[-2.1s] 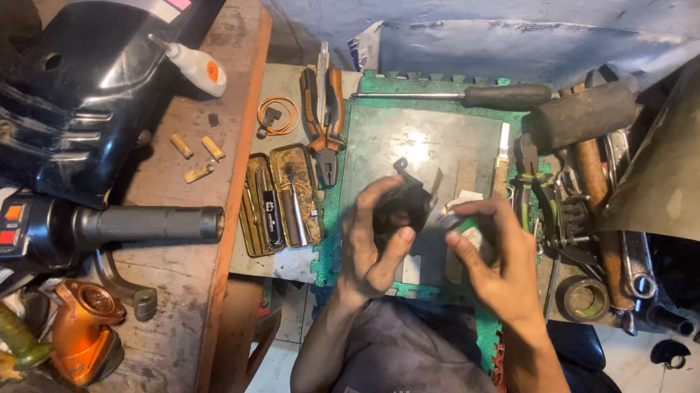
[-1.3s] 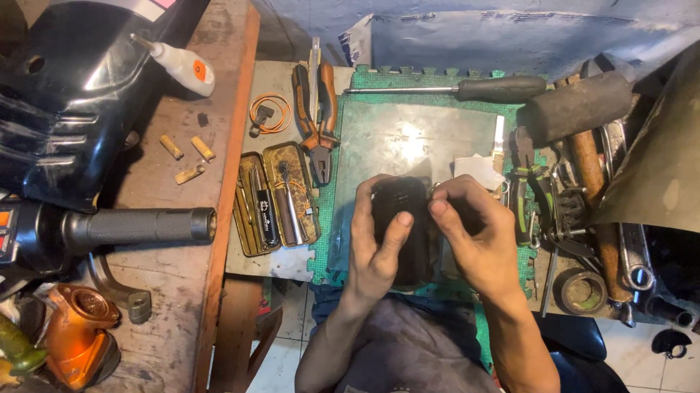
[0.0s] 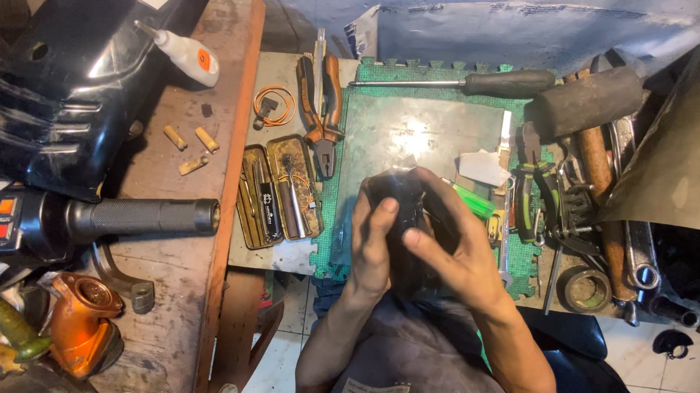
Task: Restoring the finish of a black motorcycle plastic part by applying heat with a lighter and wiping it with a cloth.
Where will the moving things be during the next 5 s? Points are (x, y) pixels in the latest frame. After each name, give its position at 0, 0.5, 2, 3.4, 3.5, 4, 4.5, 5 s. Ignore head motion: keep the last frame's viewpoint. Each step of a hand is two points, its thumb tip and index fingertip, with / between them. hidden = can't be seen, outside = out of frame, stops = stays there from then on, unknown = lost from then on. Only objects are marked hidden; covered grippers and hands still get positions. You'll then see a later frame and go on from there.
black plastic motorcycle part: (407, 227) (417, 238) (423, 248) (428, 234) (426, 232) (431, 229) (425, 204) (434, 244)
left hand: (388, 202)/(402, 182) (404, 208)/(410, 200) (429, 222)/(415, 210) (416, 214)/(411, 200) (411, 211)/(408, 201) (364, 197)/(390, 162) (403, 203)/(417, 204) (433, 264)/(428, 203)
right hand: (410, 238)/(419, 174) (422, 219)/(427, 187) (444, 217)/(433, 205) (419, 275)/(435, 231) (418, 278)/(435, 233) (430, 268)/(440, 221) (449, 247)/(461, 199) (464, 249)/(453, 186)

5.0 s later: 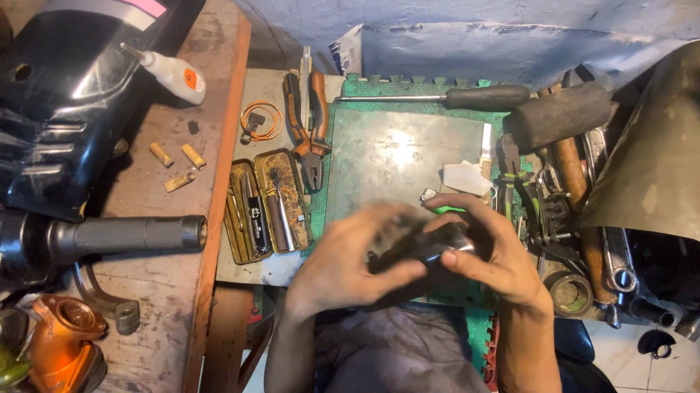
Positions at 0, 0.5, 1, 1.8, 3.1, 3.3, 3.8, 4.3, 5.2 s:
black plastic motorcycle part: (421, 253) (414, 226) (417, 229) (392, 224) (383, 225) (382, 225) (379, 228) (378, 224) (388, 207)
left hand: (421, 273)/(415, 214) (404, 216)/(388, 177) (399, 214)/(384, 179) (416, 255)/(357, 211) (416, 245)/(392, 213) (418, 245)/(394, 214) (419, 243)/(403, 218) (415, 237)/(405, 218) (408, 237)/(392, 188)
right hand: (450, 258)/(439, 197) (412, 273)/(431, 200) (442, 229)/(433, 201) (434, 241)/(442, 221) (441, 238)/(446, 232) (444, 240)/(447, 233) (440, 243)/(440, 242) (438, 235)/(438, 235) (457, 215)/(454, 209)

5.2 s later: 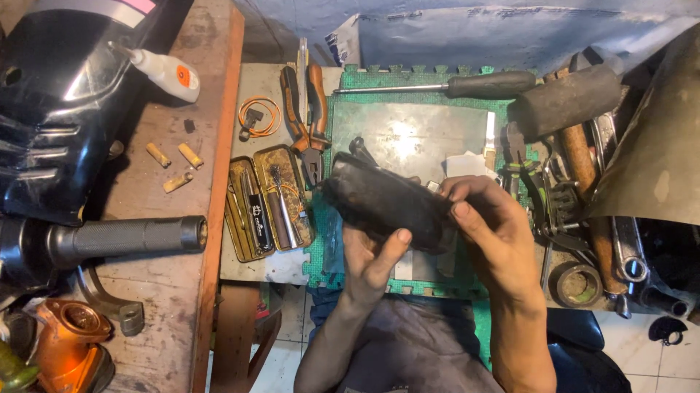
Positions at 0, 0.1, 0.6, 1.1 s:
black plastic motorcycle part: (385, 204) (387, 204) (435, 249) (419, 247)
left hand: (406, 235)/(389, 184) (409, 237)/(389, 190) (368, 241)/(413, 224) (413, 266)/(406, 212)
right hand: (456, 211)/(454, 204) (459, 212)/(461, 194) (474, 204)/(477, 196) (448, 212)/(455, 204)

